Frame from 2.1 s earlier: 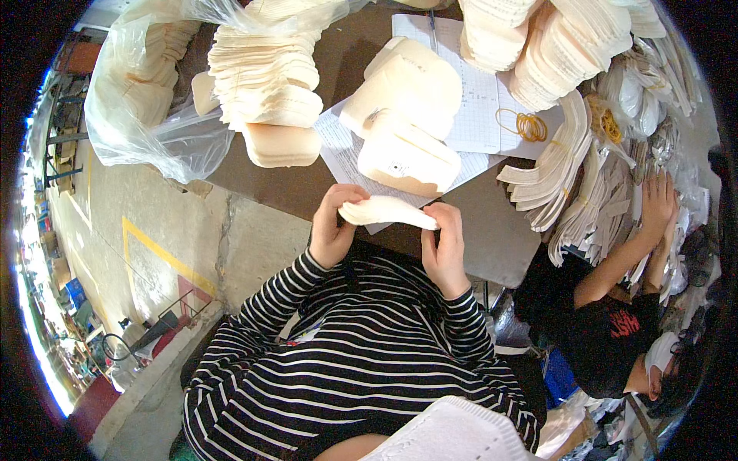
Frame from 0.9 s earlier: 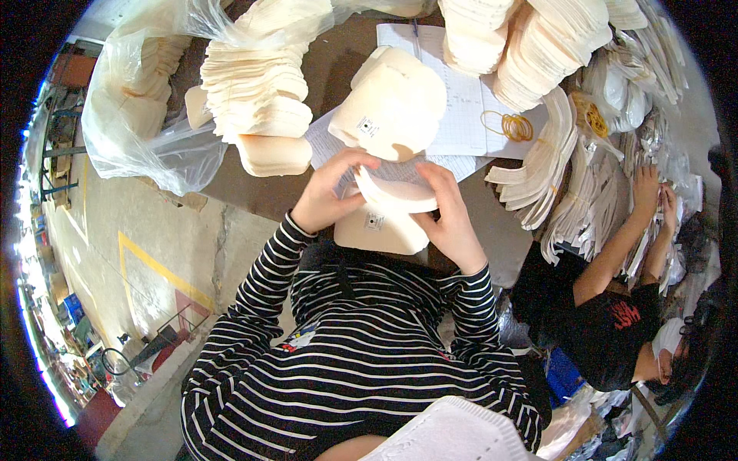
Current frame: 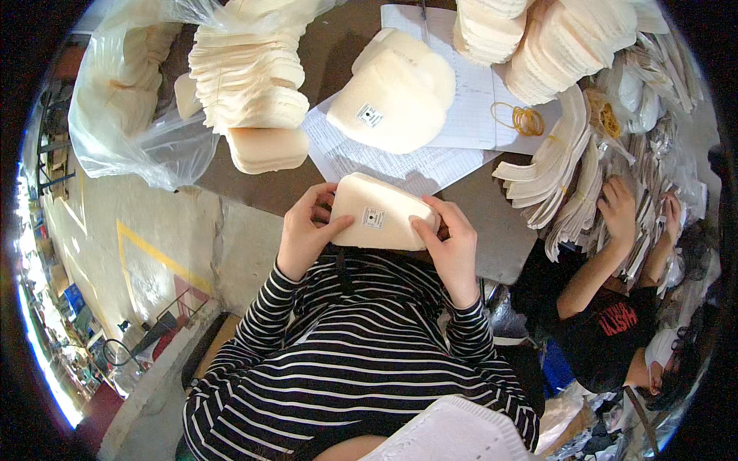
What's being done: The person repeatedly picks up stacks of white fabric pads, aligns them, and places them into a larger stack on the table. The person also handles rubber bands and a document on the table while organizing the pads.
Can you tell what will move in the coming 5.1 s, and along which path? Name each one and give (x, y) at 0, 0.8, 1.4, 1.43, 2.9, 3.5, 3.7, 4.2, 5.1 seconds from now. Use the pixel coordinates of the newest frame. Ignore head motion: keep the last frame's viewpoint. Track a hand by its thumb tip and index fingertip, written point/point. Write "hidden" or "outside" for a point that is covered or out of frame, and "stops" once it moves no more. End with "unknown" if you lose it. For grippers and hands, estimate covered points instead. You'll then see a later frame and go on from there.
stack of white fabric pads: (383, 219) (382, 214) (384, 213) (384, 213) (379, 238) (392, 228) (392, 225) (389, 214) (381, 212)
left hand: (352, 219)/(337, 188) (334, 209)/(327, 181) (345, 212)/(334, 182) (346, 213)/(335, 183) (375, 239)/(344, 187) (378, 236)/(361, 185) (369, 230)/(356, 188) (378, 223)/(339, 184) (355, 225)/(339, 164)
right hand: (416, 222)/(426, 198) (440, 227)/(444, 213) (425, 232)/(438, 207) (425, 232)/(440, 206) (407, 251)/(408, 220) (404, 237)/(442, 187) (407, 238)/(435, 194) (402, 228)/(429, 198) (417, 236)/(424, 203)

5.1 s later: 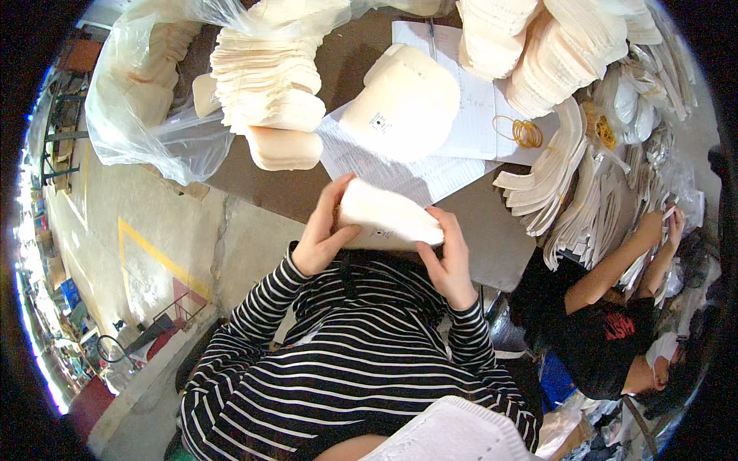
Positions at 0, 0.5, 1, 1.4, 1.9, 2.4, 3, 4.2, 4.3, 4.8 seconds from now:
loose pile of white fabric pads: (400, 107) (400, 107) (389, 125) (393, 124) (394, 123) (394, 121) (398, 116) (408, 115) stops
left hand: (361, 230)/(348, 170) (383, 149)/(356, 96) (379, 150)/(362, 96) (378, 154)/(349, 110) (363, 166)/(362, 135) (355, 150)/(351, 127) (361, 150)/(356, 138) (352, 212)/(342, 198) (357, 214)/(346, 197) (372, 204)/(363, 175)
right hand: (421, 243)/(428, 211) (434, 158)/(469, 116) (410, 164)/(417, 119) (416, 163)/(411, 132) (411, 172)/(393, 152) (396, 165)/(394, 149) (405, 162)/(401, 134) (447, 230)/(453, 206) (443, 233)/(450, 210) (420, 230)/(434, 198)

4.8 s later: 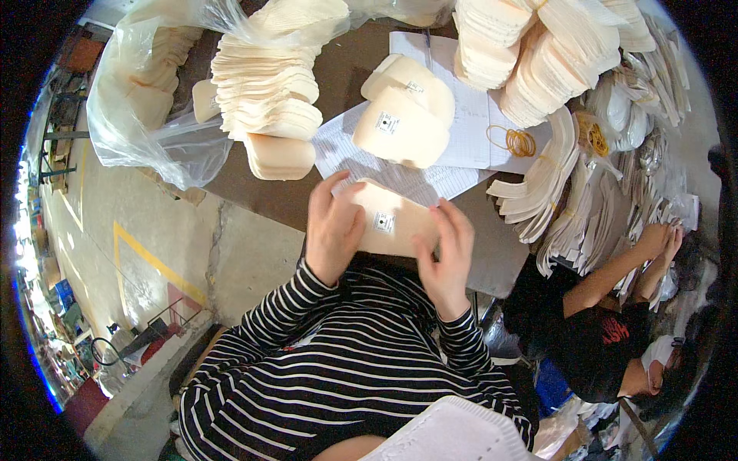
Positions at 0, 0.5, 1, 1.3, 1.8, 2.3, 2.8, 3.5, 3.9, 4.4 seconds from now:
loose pile of white fabric pads: (401, 127) (401, 127) (396, 164) (398, 143) (405, 122) (408, 125) (406, 124) (408, 121) (410, 114) (410, 114)
left hand: (367, 213)/(359, 183) (369, 183)/(353, 128) (378, 189)/(391, 123) (383, 168)/(378, 122) (383, 152)/(369, 119) (377, 148)/(366, 113) (376, 149)/(369, 119) (379, 153)/(372, 134) (375, 191)/(381, 177) (362, 229)/(352, 188)
right hand: (415, 238)/(428, 206) (428, 163)/(452, 123) (423, 181)/(412, 156) (420, 176)/(420, 141) (422, 166)/(427, 132) (431, 159)/(425, 131) (434, 163)/(443, 155) (428, 164)/(436, 139) (432, 199)/(450, 172) (416, 245)/(433, 220)

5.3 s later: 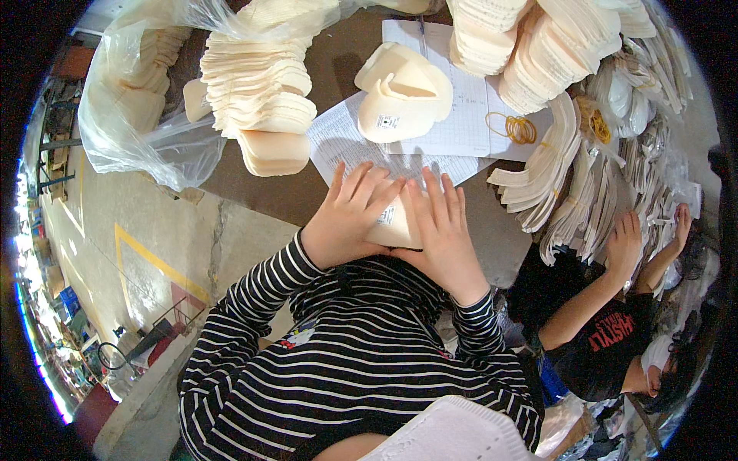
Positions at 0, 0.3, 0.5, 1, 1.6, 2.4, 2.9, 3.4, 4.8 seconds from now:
stack of white fabric pads: (392, 219) (394, 225) (389, 217) (389, 217) (389, 217) (385, 225) (384, 235) (387, 207) (394, 226)
loose pile of white fabric pads: (401, 106) (401, 106) (401, 106) (401, 106) (401, 106) (401, 106) (401, 106) (401, 106) (365, 179)
left hand: (383, 251)/(400, 180) (385, 260)/(396, 177) (387, 207)/(373, 116) (369, 180)/(363, 158) (361, 207)/(353, 173) (367, 235)/(353, 188) (367, 262)/(351, 185) (380, 222)/(373, 173) (378, 212)/(362, 170)
right hand: (402, 247)/(411, 181) (403, 242)/(405, 175) (418, 161)/(425, 104) (445, 192)/(447, 175) (412, 209)/(421, 189) (407, 243)/(423, 205) (410, 256)/(414, 212) (402, 230)/(413, 181) (419, 192)/(410, 181)

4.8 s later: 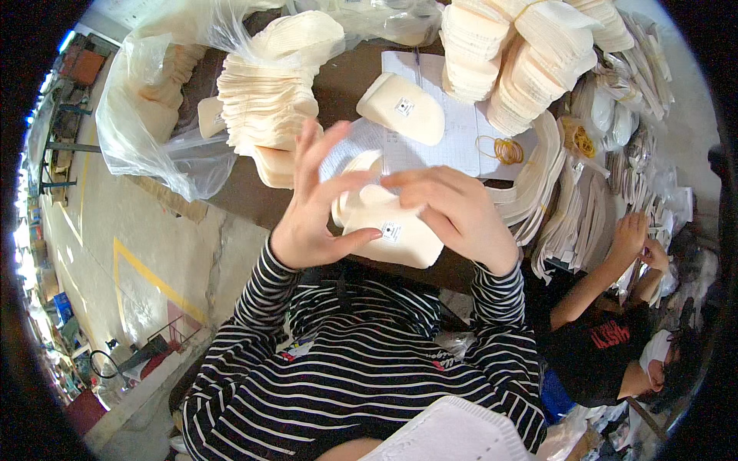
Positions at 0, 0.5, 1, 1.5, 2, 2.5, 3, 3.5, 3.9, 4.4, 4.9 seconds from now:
stack of white fabric pads: (393, 234) (393, 234) (393, 234) (394, 230) (390, 229) (387, 241) (389, 226) (386, 216) (399, 197) (400, 185) (377, 177)
loose pile of white fabric pads: (367, 190) (391, 232) (396, 227) (394, 229) hidden hidden hidden hidden hidden hidden hidden
left hand: (377, 224)/(364, 183) (365, 227)/(358, 198) (361, 209)/(360, 200) (356, 212)/(355, 202) (375, 231)/(355, 188) (369, 250)/(369, 197) (386, 260)/(392, 188) (391, 238)/(393, 180) (389, 232)/(387, 168) (376, 188)/(389, 167) (366, 162)/(395, 156)
right hand: (414, 206)/(406, 195) (439, 249)/(447, 229) (438, 247)/(450, 244) (434, 254)/(445, 242) (401, 243)/(426, 193) (391, 264)/(408, 224) (392, 246)/(403, 200) (389, 232)/(404, 197) (399, 221)/(423, 180) (390, 202)/(436, 157) (403, 196)/(408, 171)

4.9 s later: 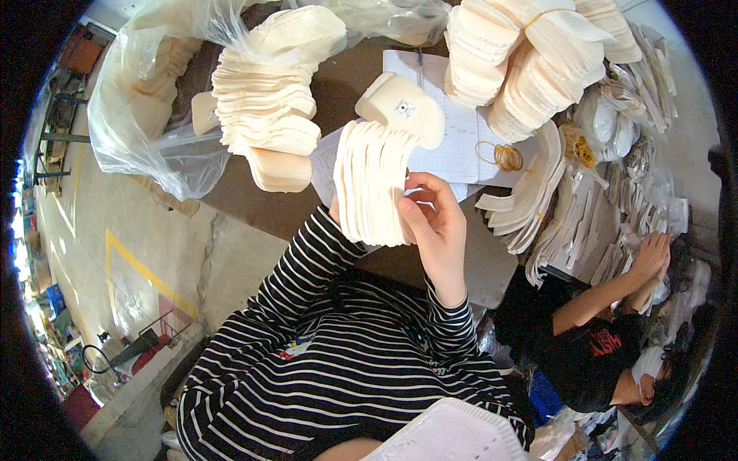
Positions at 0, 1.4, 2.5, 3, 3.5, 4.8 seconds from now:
stack of white fabric pads: (375, 182) (380, 189) (384, 190) (388, 191) (392, 191) (397, 187)
right hand: (400, 202)/(407, 176) (417, 198)/(420, 186) (413, 207)/(414, 191) (402, 210)/(409, 195) stops

